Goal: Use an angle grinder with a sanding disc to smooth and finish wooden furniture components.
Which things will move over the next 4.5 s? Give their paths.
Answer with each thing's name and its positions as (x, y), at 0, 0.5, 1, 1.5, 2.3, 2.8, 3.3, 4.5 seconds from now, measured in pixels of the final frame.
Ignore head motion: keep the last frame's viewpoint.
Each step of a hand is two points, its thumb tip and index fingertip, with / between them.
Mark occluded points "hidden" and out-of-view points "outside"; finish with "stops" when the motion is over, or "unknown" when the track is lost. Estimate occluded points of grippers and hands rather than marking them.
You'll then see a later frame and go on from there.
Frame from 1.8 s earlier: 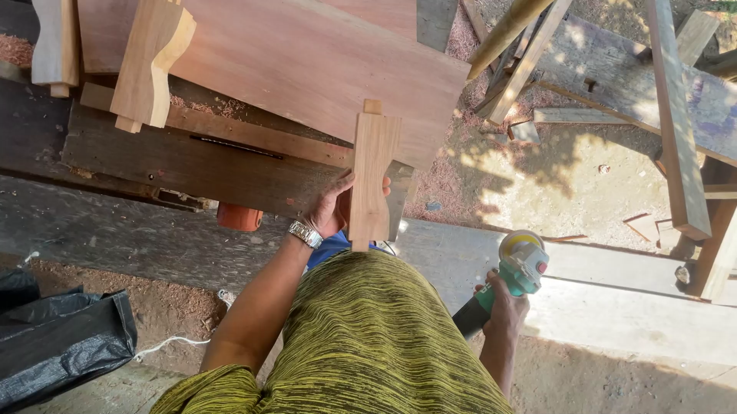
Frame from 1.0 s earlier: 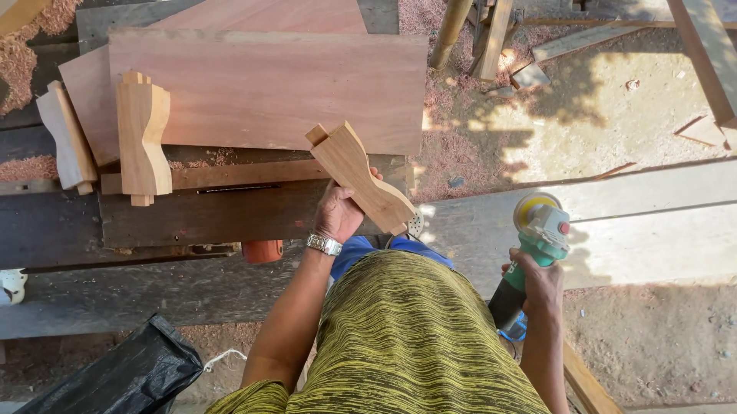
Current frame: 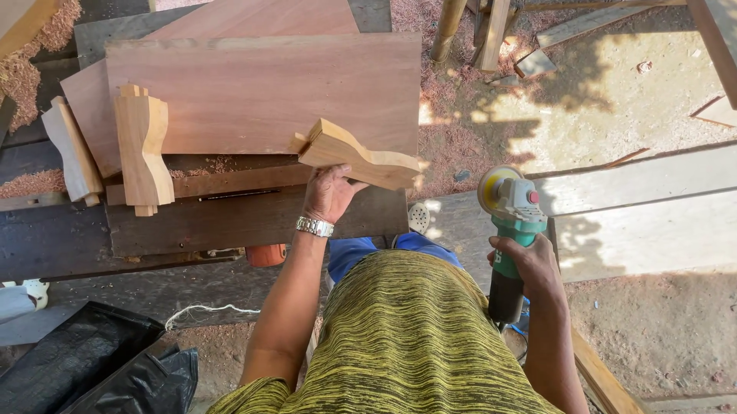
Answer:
green angle grinder with yellow sanding disc: (515, 230) (472, 222) (451, 210) (487, 213) (496, 236) (463, 227) (431, 213) (418, 208)
curved wooden piece with tenons: (358, 158) (349, 167) (339, 184) (362, 190) (365, 182) (347, 181) stops
left hand: (346, 168)/(345, 151) (314, 182)/(302, 155) (308, 207)/(292, 183) (370, 209)/(353, 175) (375, 174)/(359, 144) (330, 179)/(294, 169) (331, 179)/(286, 170) (335, 181)/(301, 177)
right hand: (495, 243)/(500, 232) (457, 240)/(460, 232) (437, 234)/(441, 221) (470, 232)/(472, 223) (477, 253)/(482, 247) (445, 249)/(451, 241) (417, 236)/(423, 219) (406, 233)/(409, 222)

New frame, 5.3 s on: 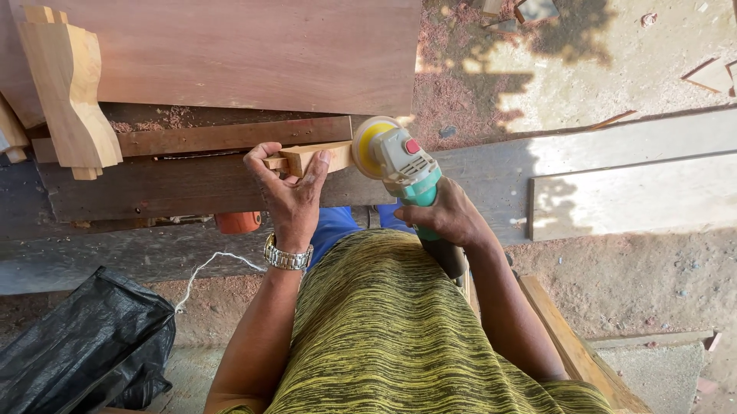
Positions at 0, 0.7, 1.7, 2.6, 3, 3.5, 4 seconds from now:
green angle grinder with yellow sanding disc: (417, 186) (419, 184) (426, 182) (499, 193) (486, 203) (437, 194) (419, 178)
left hand: (322, 155)/(279, 146) (324, 154)/(280, 145) (328, 154)/(283, 143) (277, 155)/(268, 109) (278, 151)/(270, 112) (311, 153)/(273, 133) (313, 148)/(277, 140)
right hand: (401, 216)/(405, 198) (402, 213)/(409, 197) (408, 211)/(410, 191) (479, 213)/(481, 199) (467, 224)/(472, 212) (419, 220)/(428, 190) (402, 206)/(411, 183)

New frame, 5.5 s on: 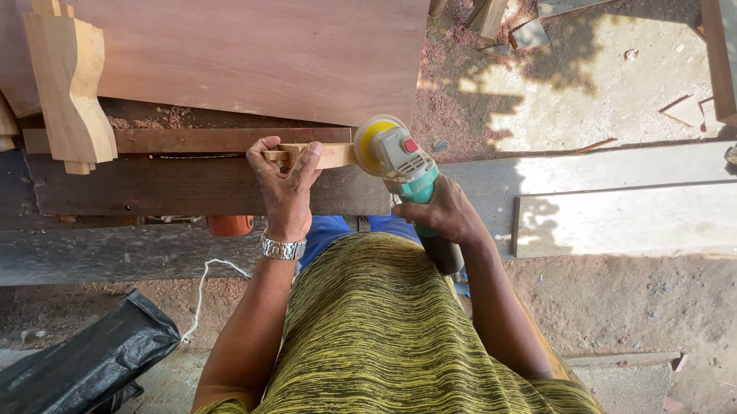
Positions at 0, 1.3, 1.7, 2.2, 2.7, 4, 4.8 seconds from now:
green angle grinder with yellow sanding disc: (413, 184) (420, 186) (430, 189) (413, 192) (447, 189) (504, 209) (553, 161)
curved wooden piece with tenons: (334, 155) (336, 154) (336, 153) (337, 154) (339, 152) (331, 169) (209, 138)
left hand: (313, 151)/(277, 141) (314, 151)/(279, 140) (312, 149)/(279, 141) (315, 149)/(281, 141) (313, 160)/(277, 133) (326, 190)/(304, 156) (206, 157)/(206, 143)
right hand: (399, 211)/(406, 192) (403, 211)/(412, 190) (412, 213)/(421, 195) (399, 218)/(407, 194) (428, 213)/(435, 194) (484, 214)/(497, 204) (525, 176)/(532, 181)

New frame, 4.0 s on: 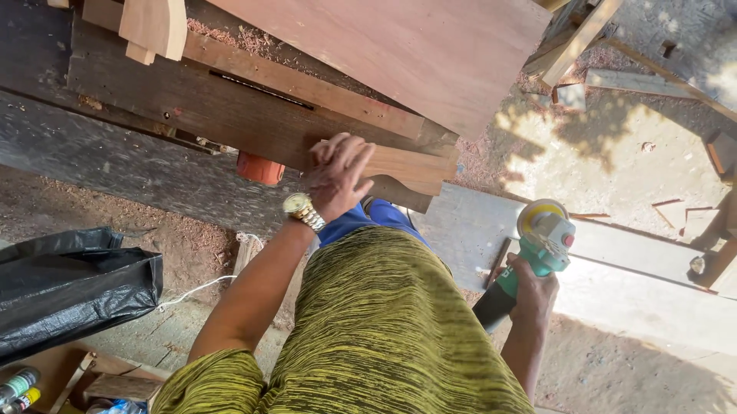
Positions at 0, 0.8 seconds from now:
green angle grinder with yellow sanding disc: (529, 260) (567, 229)
curved wooden piece with tenons: (386, 164) (288, 88)
left hand: (370, 181)/(367, 143) (282, 107)/(279, 91)
right hand: (512, 258)/(521, 252) (539, 233)/(540, 239)

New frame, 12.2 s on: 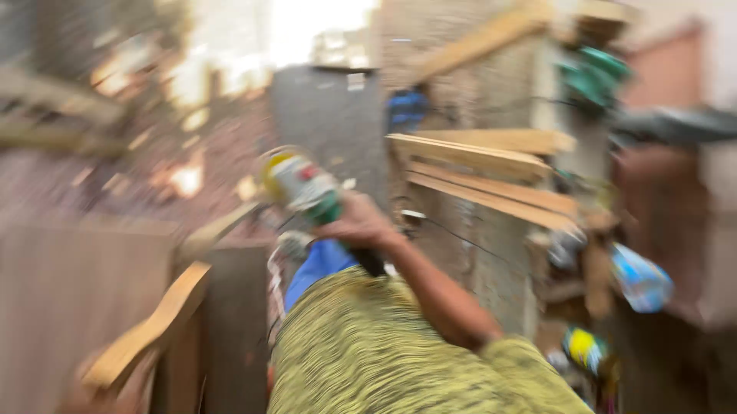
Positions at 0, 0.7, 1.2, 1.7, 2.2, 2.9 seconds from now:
green angle grinder with yellow sanding disc: (322, 205) (341, 203) (329, 218) stops
curved wooden piece with tenons: hidden (229, 279) (221, 293) (225, 296) stops
right hand: (313, 231)/(312, 197) (346, 238)/(342, 216) (338, 251)/(332, 226) (338, 256)/(328, 230) (341, 255)/(331, 229) (341, 251)/(335, 228)

